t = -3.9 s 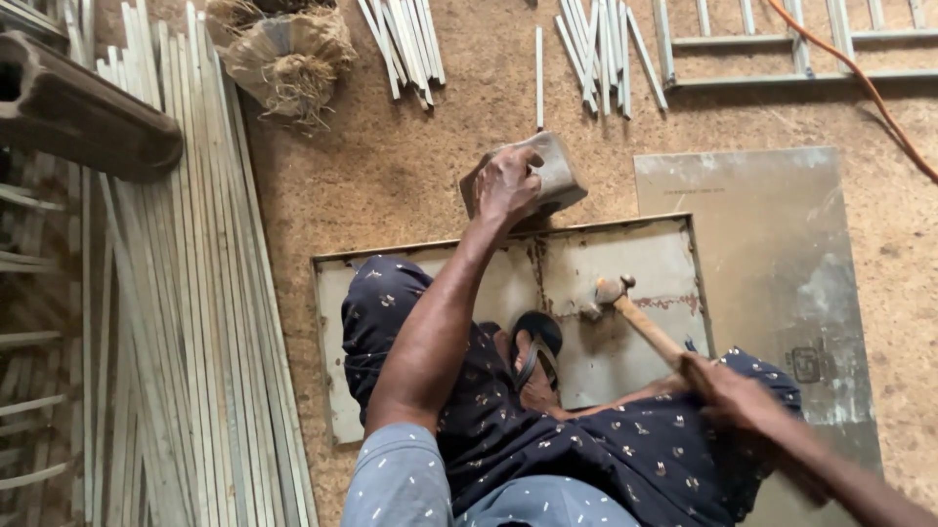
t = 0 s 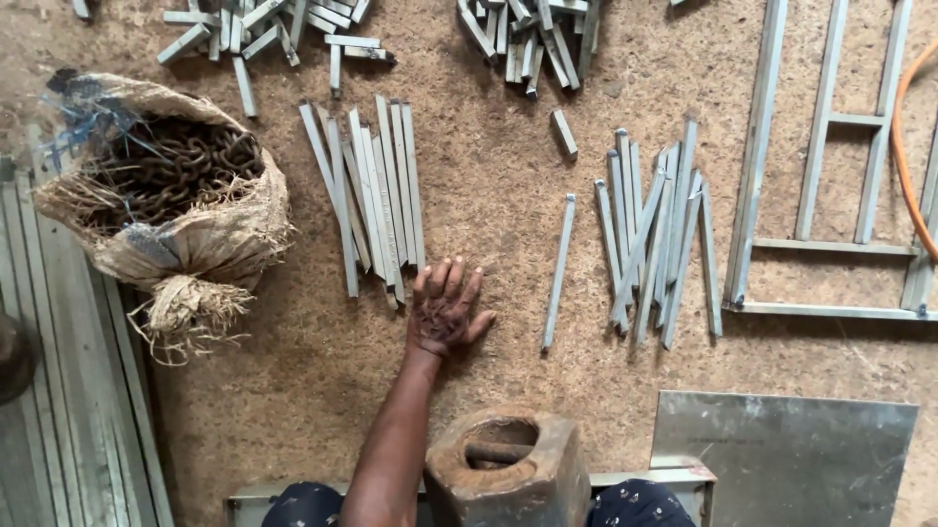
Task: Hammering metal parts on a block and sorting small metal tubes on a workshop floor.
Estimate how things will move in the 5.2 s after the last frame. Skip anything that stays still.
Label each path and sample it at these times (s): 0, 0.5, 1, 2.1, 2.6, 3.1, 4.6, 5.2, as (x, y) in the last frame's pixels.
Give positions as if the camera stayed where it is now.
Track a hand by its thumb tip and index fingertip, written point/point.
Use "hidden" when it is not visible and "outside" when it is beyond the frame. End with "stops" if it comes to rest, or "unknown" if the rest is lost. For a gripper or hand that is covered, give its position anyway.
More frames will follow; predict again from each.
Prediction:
short square metal tube: hidden outside outside (565, 93) (580, 110) (419, 43) hidden hidden
left hand: (491, 316)/(476, 267) (491, 305)/(478, 258) (497, 302)/(483, 256) (506, 309)/(494, 265) stops

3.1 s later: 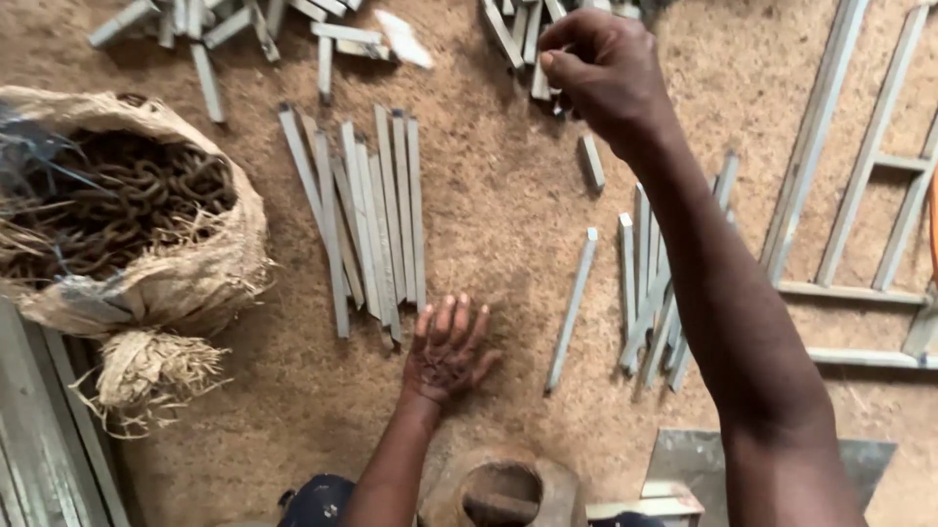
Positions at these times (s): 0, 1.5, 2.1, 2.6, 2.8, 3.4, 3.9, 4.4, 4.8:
bunch of short metal tubes: hidden hidden outside outside outside (336, 293) (316, 476) (346, 445) (346, 445)
left hand: (495, 356)/(485, 310) (496, 358)/(482, 307) (497, 352)/(483, 301) (500, 349)/(487, 298) (497, 349)/(484, 298) (479, 351)/(466, 305) (471, 343)/(457, 301) (493, 351)/(479, 299) (494, 353)/(479, 305)
right hand: (556, 79)/(552, 85) outside (564, 2)/outside outside (612, 17)/outside (337, 331)/(317, 275) (319, 488)/(277, 449) (526, 48)/(530, 33) (516, 37)/outside

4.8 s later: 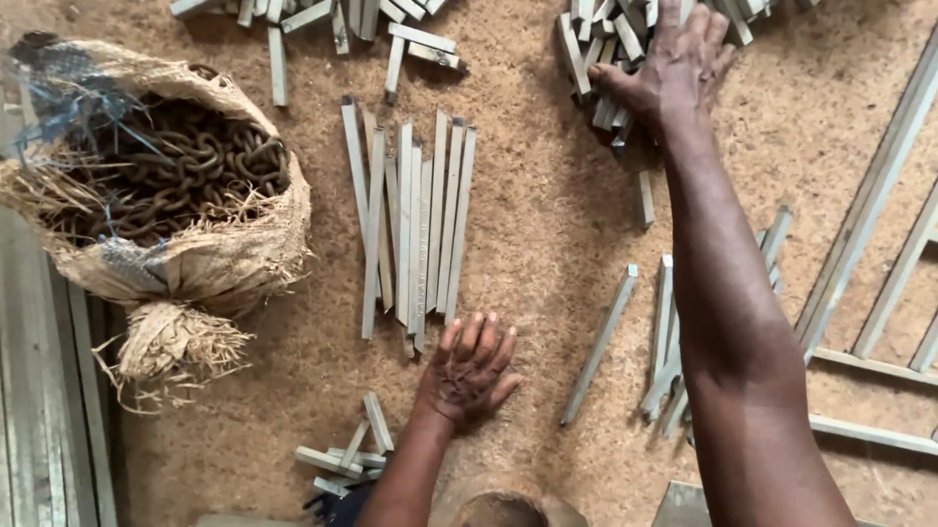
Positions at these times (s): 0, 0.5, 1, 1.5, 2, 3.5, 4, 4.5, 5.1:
bunch of short metal tubes: hidden hidden hidden hidden (720, 75) (710, 109) (712, 112) (746, 127) (372, 338)
right hand: (597, 67)/outside (627, 77)/(667, 7) (689, 59)/(729, 17) (624, 74)/outside (705, 82)/(736, 65) (698, 122)/(752, 92) (700, 131)/(744, 107) (727, 145)/(730, 136) (376, 361)/(348, 344)

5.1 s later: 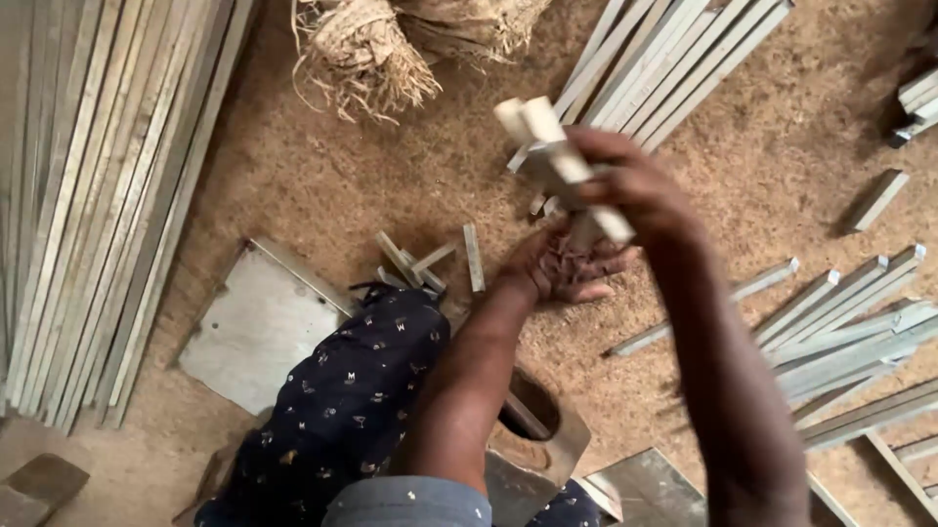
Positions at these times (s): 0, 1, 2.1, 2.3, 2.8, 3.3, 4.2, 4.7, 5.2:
bunch of short metal tubes: (564, 168) (466, 232) stops
bunch of short metal tubes: hidden hidden hidden outside outside outside (811, 355) (597, 497) (571, 474)
left hand: (605, 298)/(641, 253) (635, 294)/(678, 244) (650, 294)/(680, 246) (648, 294)/(680, 246) (650, 292)/(676, 243) (655, 286)/(688, 239) (665, 258)/(699, 202) (658, 279)/(694, 226) (431, 122)/(395, 67)
right hand: (577, 190)/(535, 157) (594, 132)/(595, 113) outside outside outside outside (840, 343)/(822, 314) (605, 485)/(652, 433) (583, 463)/(641, 429)

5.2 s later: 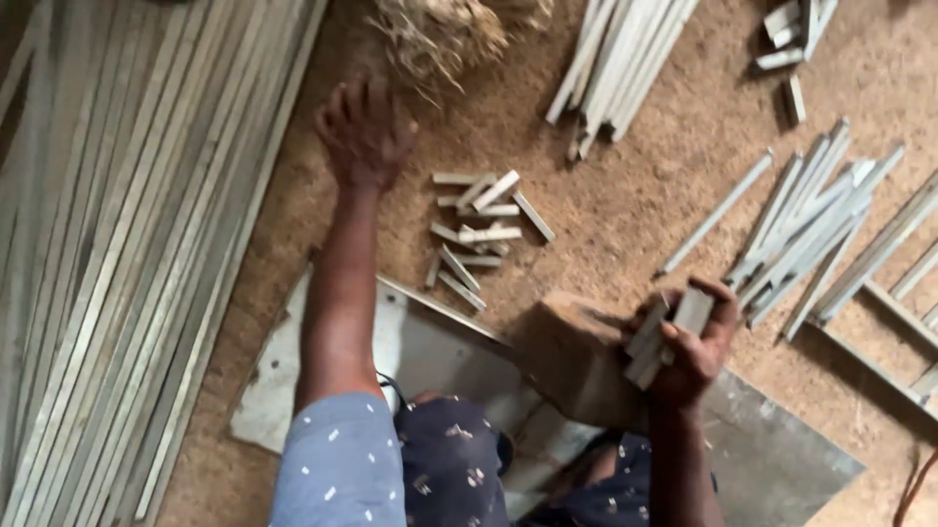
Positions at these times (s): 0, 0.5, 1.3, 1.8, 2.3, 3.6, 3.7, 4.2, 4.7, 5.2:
bunch of short metal tubes: (668, 334) (492, 285) (484, 231) (482, 232) (482, 232) (482, 232) hidden hidden hidden hidden
bunch of three long metal tubes: (582, 56) (582, 56) (582, 56) (582, 56) (620, 7) (536, 151) (503, 210) (456, 274) stops
bunch of short metal tubes: hidden hidden hidden hidden hidden hidden hidden hidden outside (871, 13)
left hand: (415, 129)/(382, 80) (407, 139)/(377, 99) (431, 119)/(405, 75) (432, 119)/(403, 78) (428, 123)/(396, 80) (435, 130)/(404, 86) (435, 129)/(404, 85) (432, 130)/(407, 89) (437, 157)/(403, 120) (440, 158)/(407, 131)
right hand: (670, 327)/(698, 283) (503, 307)/(506, 257) (474, 251)/(489, 197) (628, 110)/(658, 102) (611, 83)/(665, 43) (515, 167)/(537, 152) (478, 227)/(506, 204) (657, 158)/(660, 145) (828, 11)/outside (859, 18)/outside

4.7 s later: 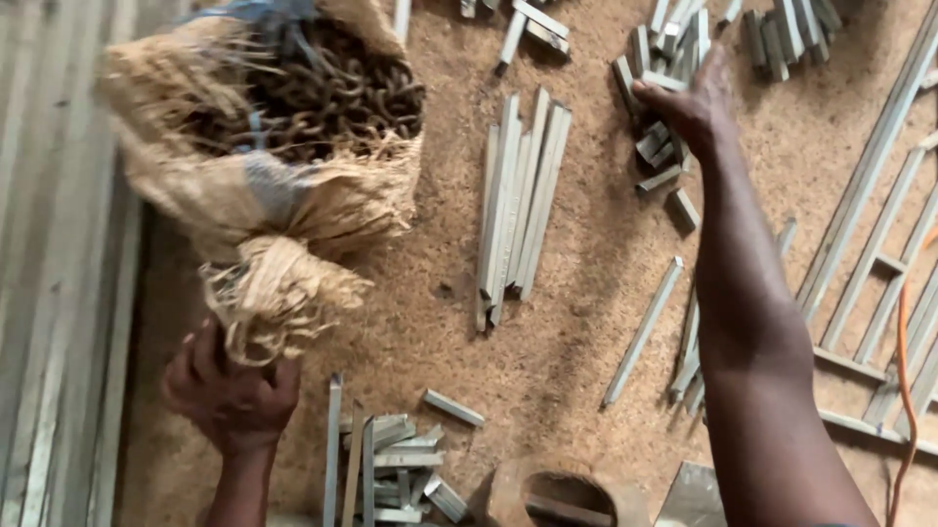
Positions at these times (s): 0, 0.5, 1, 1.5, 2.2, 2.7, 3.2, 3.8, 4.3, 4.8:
bunch of short metal tubes: (677, 70) (672, 83) (596, 238) (430, 484) (423, 494) (423, 494) (423, 494) hidden hidden hidden
bunch of short metal tubes: hidden hidden (656, 74) (656, 74) (652, 57) (651, 65) (640, 71) (422, 439) (409, 446) (409, 446)
left hand: (284, 347)/(225, 321) (288, 346)/(236, 327) (278, 331)/(224, 308) (276, 332)/(224, 308) (285, 349)/(233, 331) (280, 345)/(223, 321) (276, 344)/(218, 324) (279, 322)/(216, 302) (274, 329)/(212, 305) (273, 328)/(213, 297)
right hand: (637, 89)/(725, 42) (663, 89)/(688, 44) (583, 255)/(588, 244) (441, 465)/(419, 443) (619, 87)/(689, 34) (654, 92)/(673, 57) (637, 89)/(651, 57) (448, 441)/(423, 421) (583, 483)/(588, 458) (556, 496)/(565, 468)

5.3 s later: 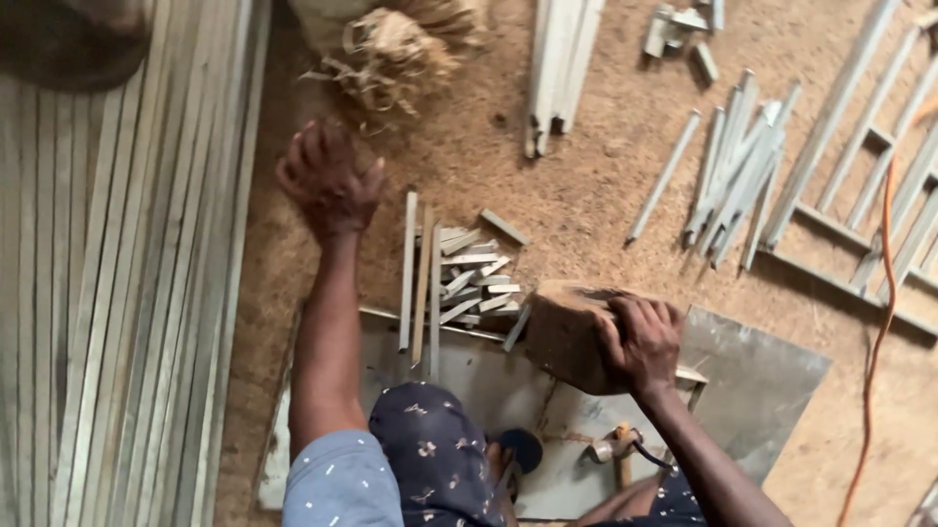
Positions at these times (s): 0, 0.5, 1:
left hand: (380, 160)/(331, 119) (431, 108)/(417, 109) (548, 98)/(522, 65)
right hand: (600, 315)/(613, 302) (606, 290)/(622, 282) (609, 282)/(625, 272)

